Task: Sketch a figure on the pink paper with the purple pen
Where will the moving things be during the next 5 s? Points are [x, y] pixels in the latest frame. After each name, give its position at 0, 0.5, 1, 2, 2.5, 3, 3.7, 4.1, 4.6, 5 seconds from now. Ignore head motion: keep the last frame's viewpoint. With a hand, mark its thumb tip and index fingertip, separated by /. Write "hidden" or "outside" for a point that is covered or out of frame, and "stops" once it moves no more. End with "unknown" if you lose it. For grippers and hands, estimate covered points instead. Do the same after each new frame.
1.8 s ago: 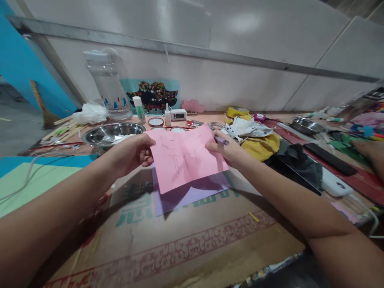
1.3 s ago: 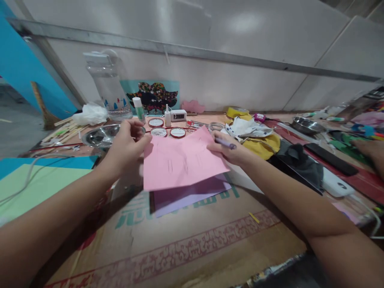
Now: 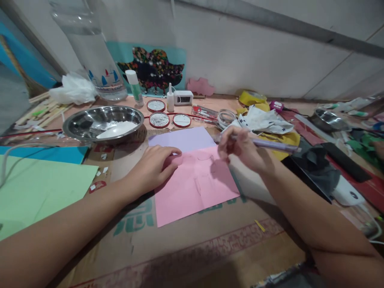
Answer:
pink paper sheet: [193, 184] [193, 193] [193, 190] [188, 180] [184, 213] [192, 210] stops
purple pen: [264, 144] [224, 162] [244, 148] [227, 148] [227, 148] [228, 148] [229, 147] [226, 160] [224, 171] [217, 183]
small white paper card: [118, 130] [118, 130] [118, 130] [118, 130] [118, 130] [118, 130] [125, 126] [100, 94] [170, 165] [171, 175]
left hand: [177, 163]/[180, 155] [177, 164]/[180, 158] [177, 162]/[179, 157] [174, 152]/[170, 135] [173, 167]/[175, 144] [173, 167]/[175, 151] [127, 130]/[124, 122] [84, 84]/[82, 62] [169, 150]/[178, 148] [174, 158]/[181, 160]
right hand: [232, 134]/[219, 149] [197, 157]/[205, 156] [218, 132]/[217, 137] [223, 139]/[221, 140] [222, 138]/[220, 138] [222, 138]/[220, 138] [222, 138]/[221, 138] [211, 164]/[218, 155] [210, 176]/[216, 163] [210, 183]/[211, 176]

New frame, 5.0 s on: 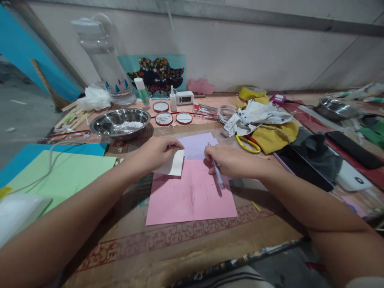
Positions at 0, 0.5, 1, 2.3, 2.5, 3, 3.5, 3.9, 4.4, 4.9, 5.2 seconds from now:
pink paper sheet: [192, 190] [192, 190] [195, 179] [194, 170] [195, 169] [195, 169] [195, 169] [196, 171] stops
purple pen: [217, 170] [215, 173] [220, 155] [220, 152] [220, 151] [220, 152] [220, 152] [219, 152] [222, 149] [224, 167] [225, 174]
small white paper card: [175, 163] [177, 169] [180, 173] [185, 162] [186, 155] [185, 162] [188, 160] stops
left hand: [177, 148]/[184, 151] [190, 183]/[195, 165] [186, 185]/[186, 151] [187, 171]/[188, 158] [179, 162]/[190, 154] [186, 169]/[182, 161] [181, 168]/[189, 163] stops
right hand: [210, 171]/[211, 164] [210, 170]/[210, 165] [216, 151]/[214, 150] [213, 146]/[214, 146] [213, 147]/[214, 146] [213, 147]/[214, 145] [213, 147]/[214, 146] [213, 146]/[214, 145] [210, 145]/[215, 142] [202, 157]/[206, 162] [200, 162]/[202, 167]

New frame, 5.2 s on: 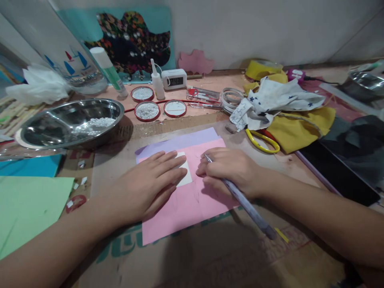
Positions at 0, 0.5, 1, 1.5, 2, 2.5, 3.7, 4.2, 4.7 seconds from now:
purple pen: [240, 198] [241, 190] [241, 189] [240, 188] [249, 171] [217, 144] [217, 152] [219, 154] [222, 148]
right hand: [201, 181]/[203, 183] [200, 172]/[203, 176] [202, 172]/[204, 177] [201, 172]/[203, 178] [198, 162]/[199, 168] [189, 145]/[198, 148] [189, 155]/[198, 158] [189, 164]/[200, 165] [190, 160]/[202, 159]

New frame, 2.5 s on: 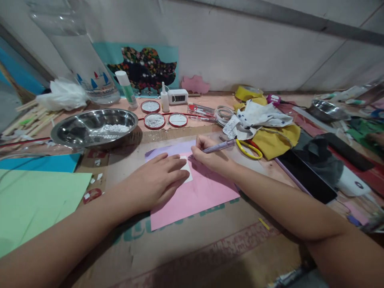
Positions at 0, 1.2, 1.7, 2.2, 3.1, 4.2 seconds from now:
purple pen: [213, 149] [213, 155] [215, 157] [218, 151] [221, 141] [217, 143]
small white paper card: [186, 170] [186, 170] [187, 170] [187, 169] [98, 109] [98, 128]
left hand: [181, 180]/[189, 177] [178, 181]/[185, 180] [178, 182]/[185, 179] [179, 182]/[186, 180] [88, 96]/[84, 82] [174, 162]/[165, 165]
right hand: [190, 149]/[198, 152] [191, 157]/[198, 160] [191, 164]/[200, 165] [192, 160]/[201, 160] [198, 135]/[203, 141] [197, 136]/[200, 143]

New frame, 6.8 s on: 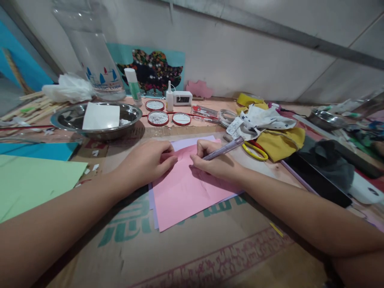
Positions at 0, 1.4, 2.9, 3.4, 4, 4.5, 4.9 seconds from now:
purple pen: [220, 151] [220, 152] [224, 149] [251, 133] [237, 135] [219, 178] [219, 176]
left hand: [175, 158]/[168, 161] [175, 159]/[166, 162] [175, 159]/[167, 162] [176, 157]/[169, 160] [181, 161]/[178, 153] [189, 189]/[188, 158] [190, 191]/[188, 157]
right hand: [189, 157]/[202, 158] [193, 158]/[204, 159] [199, 154]/[209, 157] [214, 125]/[217, 134] [221, 135]/[224, 133] [198, 166]/[194, 167] [199, 164]/[196, 164]

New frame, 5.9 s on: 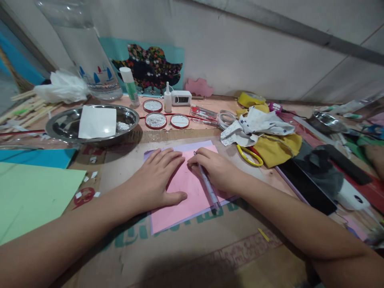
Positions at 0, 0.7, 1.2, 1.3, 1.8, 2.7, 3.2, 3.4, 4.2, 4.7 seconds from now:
pink paper sheet: [190, 186] [190, 186] [188, 190] [188, 194] [190, 196] [189, 187] stops
purple pen: [208, 185] [217, 155] [231, 169] [231, 168] [224, 167] [216, 183] [215, 192] [219, 191] [225, 154] [234, 158]
small gray eraser: hidden hidden [216, 142] [216, 142] [216, 142] [193, 172] [191, 175] [192, 176] hidden hidden
left hand: [184, 196]/[185, 161] [180, 181]/[178, 151] [178, 166]/[175, 167] [178, 167]/[174, 169] [175, 169]/[171, 170] [186, 188]/[185, 160] [185, 189]/[185, 161] [185, 189]/[185, 161] [183, 187]/[183, 158] [183, 188]/[181, 151]
right hand: [192, 167]/[188, 168] [209, 138]/[192, 149] [196, 163]/[204, 162] [192, 168]/[203, 166] [190, 170]/[204, 173] [196, 171]/[191, 172] [196, 174]/[189, 177] [197, 173]/[189, 178] [211, 138]/[212, 139] [206, 146]/[202, 155]

